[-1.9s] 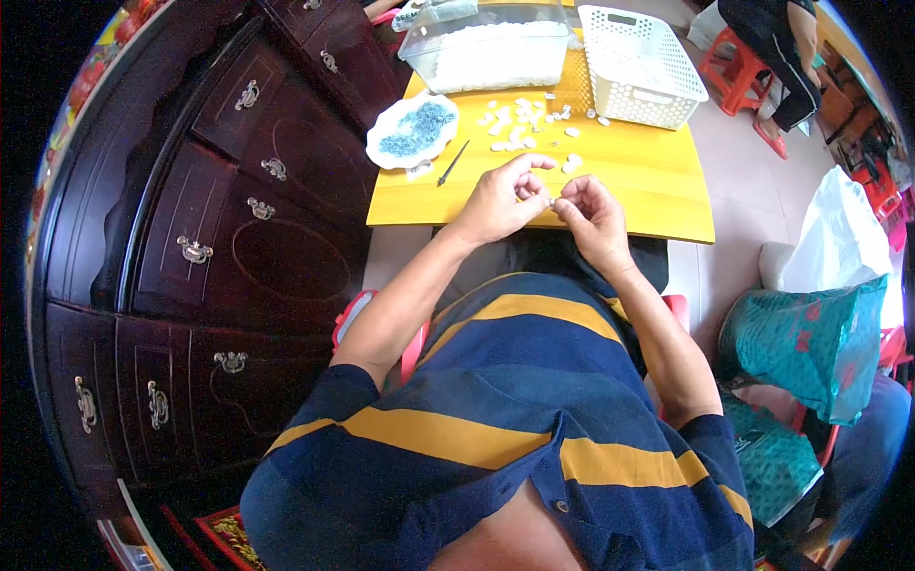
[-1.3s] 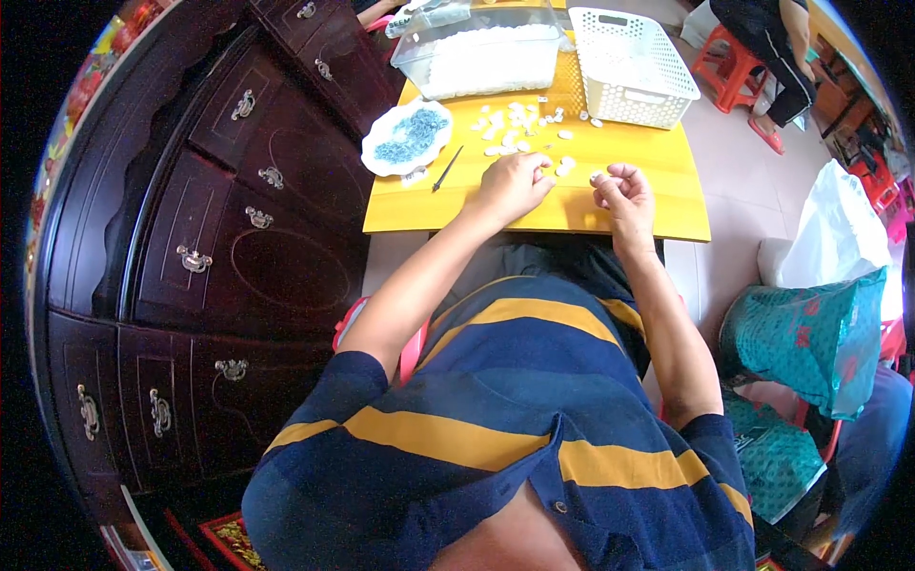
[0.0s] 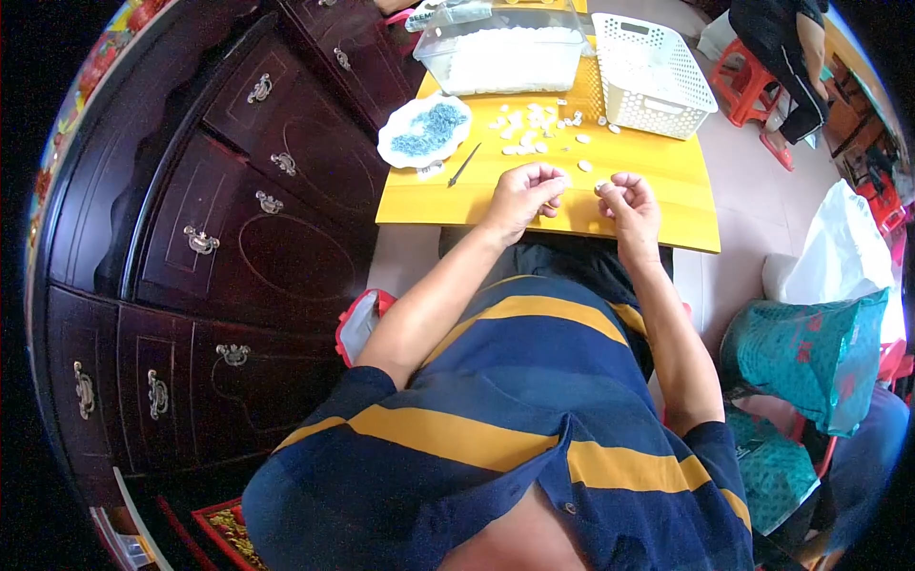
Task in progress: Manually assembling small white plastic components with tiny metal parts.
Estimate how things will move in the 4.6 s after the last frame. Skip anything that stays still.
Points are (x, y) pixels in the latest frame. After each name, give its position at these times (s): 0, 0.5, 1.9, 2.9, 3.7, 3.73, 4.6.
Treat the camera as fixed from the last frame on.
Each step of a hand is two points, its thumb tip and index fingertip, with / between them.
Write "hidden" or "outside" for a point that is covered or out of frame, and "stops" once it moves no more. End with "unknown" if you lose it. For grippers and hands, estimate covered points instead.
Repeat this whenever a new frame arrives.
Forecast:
small white plastic base with metal parts: (601, 188) (591, 192) (576, 203) stops
small white plastic cover piece: (566, 180) (544, 163) (564, 188) (569, 195) stops
left hand: (561, 184)/(565, 185) (543, 173)/(550, 165) (558, 187)/(563, 184) (563, 192)/(571, 189) (568, 199)/(571, 193) (569, 200)/(572, 192) (572, 210)/(574, 193)

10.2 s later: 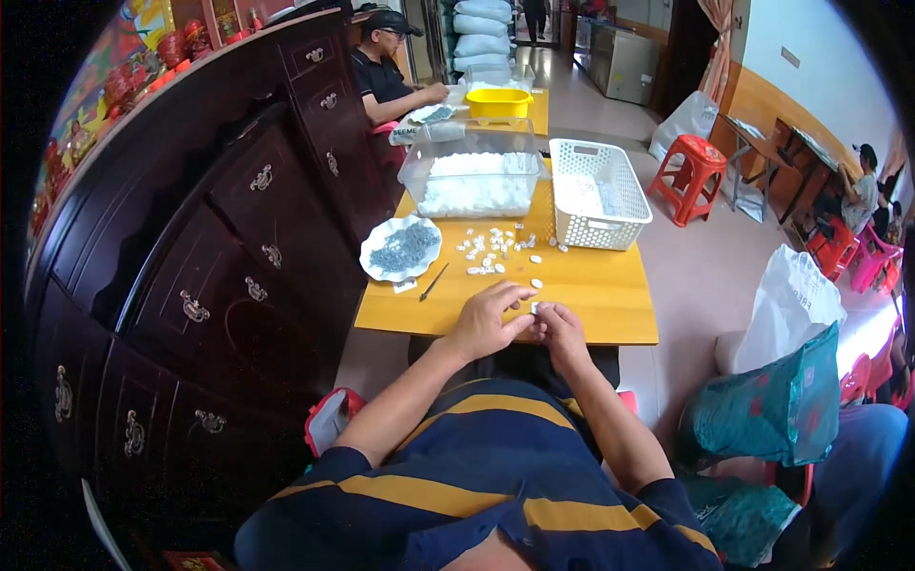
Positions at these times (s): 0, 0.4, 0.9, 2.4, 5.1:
left hand: (529, 315)/(532, 295) (537, 427)/(556, 427) (585, 518)/(598, 524) (551, 446)/(538, 443) (302, 283)/(307, 279)
right hand: (541, 305)/(535, 313) (542, 302)/(539, 310) (541, 300)/(536, 308) (548, 297)/(541, 307) (453, 340)/(444, 284)

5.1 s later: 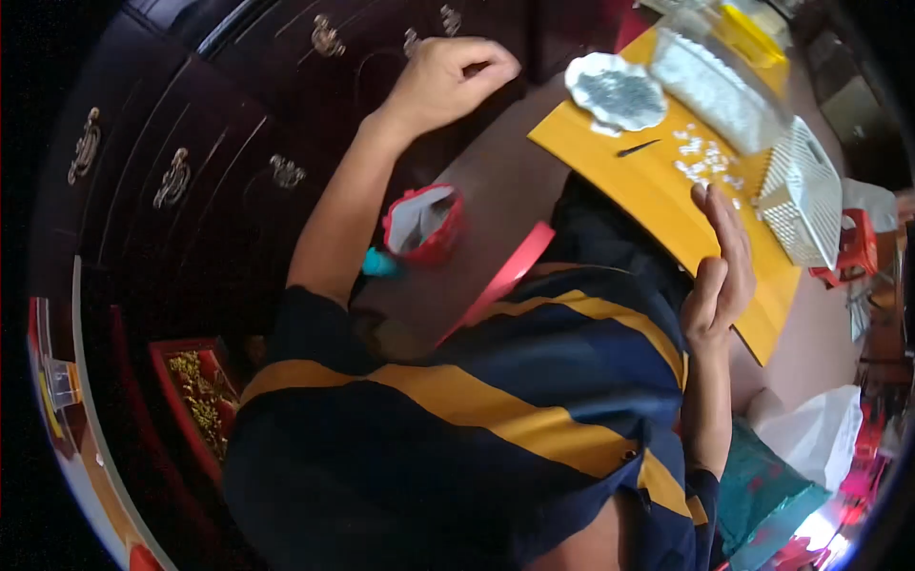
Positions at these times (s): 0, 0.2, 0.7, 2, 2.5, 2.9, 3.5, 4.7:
small clear box with blue label: hidden hidden hidden (477, 203) (530, 207) (544, 201) (547, 203) (538, 206)
left hand: (511, 60)/(518, 59) (415, 191)/(413, 196) (419, 239)/(413, 236) (464, 216)/(465, 197) (526, 216)/(544, 194) (540, 215)/(557, 196) (540, 218)/(555, 198) (538, 215)/(548, 207)
right hand: (707, 264)/(720, 191) (626, 227)/(614, 218) (544, 240)/(544, 244) (513, 209)/(516, 195) (540, 199)/(549, 216) (556, 210)/(560, 208) (550, 220)/(561, 201) (543, 216)/(543, 192)

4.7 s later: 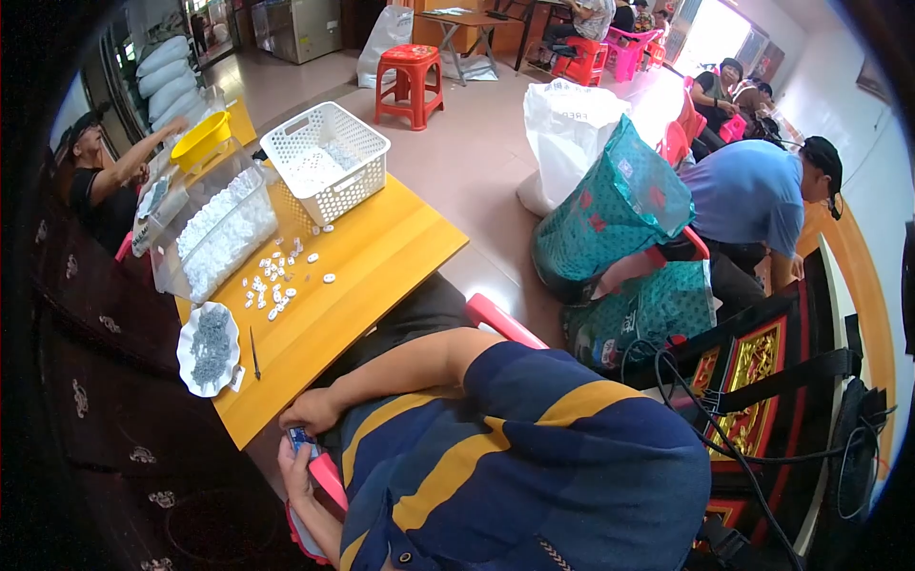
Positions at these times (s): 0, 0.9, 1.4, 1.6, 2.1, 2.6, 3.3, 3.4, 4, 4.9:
small clear box with blue label: (300, 440) (296, 445) (312, 449) (313, 452) (311, 449) (329, 442) stops
left hand: (307, 443)/(302, 431) (302, 445)/(295, 434) (298, 448)/(288, 439) (298, 449)/(287, 442) (294, 456)/(291, 454) (327, 448)/(323, 443) (326, 449)/(323, 443) (325, 444)/(321, 441) (335, 438)/(328, 439) (335, 444)/(328, 440)
right hand: (310, 438)/(289, 431) (294, 446)/(301, 432) (292, 445)/(298, 434) (288, 444)/(298, 435) (288, 451)/(296, 447) (299, 438)/(310, 428) stops

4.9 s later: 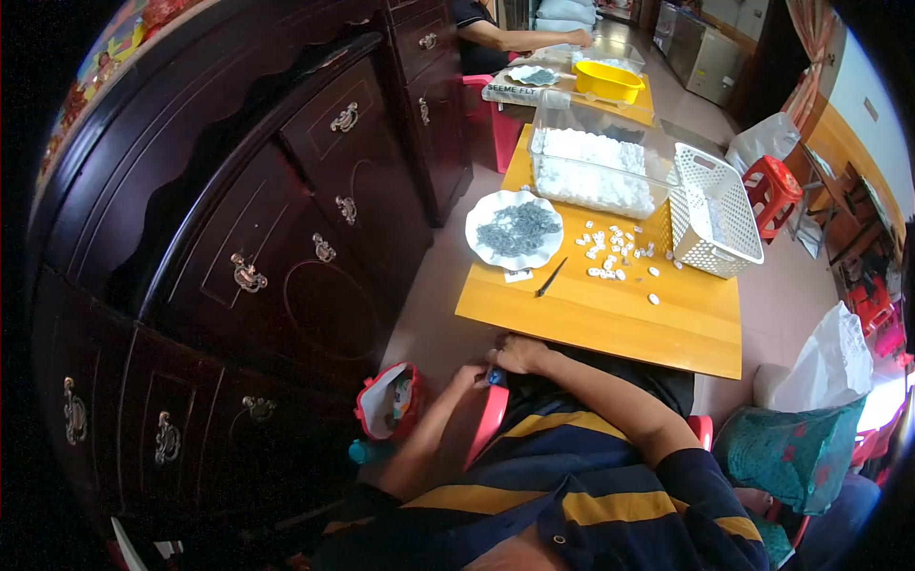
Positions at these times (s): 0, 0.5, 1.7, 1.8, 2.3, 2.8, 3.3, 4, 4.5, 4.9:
small clear box with blue label: (495, 377) (496, 376) (489, 361) (489, 361) (486, 374) (485, 379) (395, 396) hidden hidden hidden
left hand: (493, 379)/(492, 372) (481, 374)/(479, 368) (463, 516)/(489, 504) (495, 433)/(492, 415) (473, 378)/(471, 370) (475, 384)/(474, 378) (390, 400)/(383, 392) (503, 321)/(505, 312) (613, 289)/(620, 281) (611, 288)/(614, 283)
right hand: (488, 357)/(499, 356) (487, 358)/(497, 353) (498, 352)/(504, 341) (497, 351)/(506, 341) (494, 365)/(494, 358) (489, 370)/(494, 360) (498, 369)/(496, 358) (556, 372)/(546, 361) (664, 307)/(662, 310) (658, 301)/(662, 297)

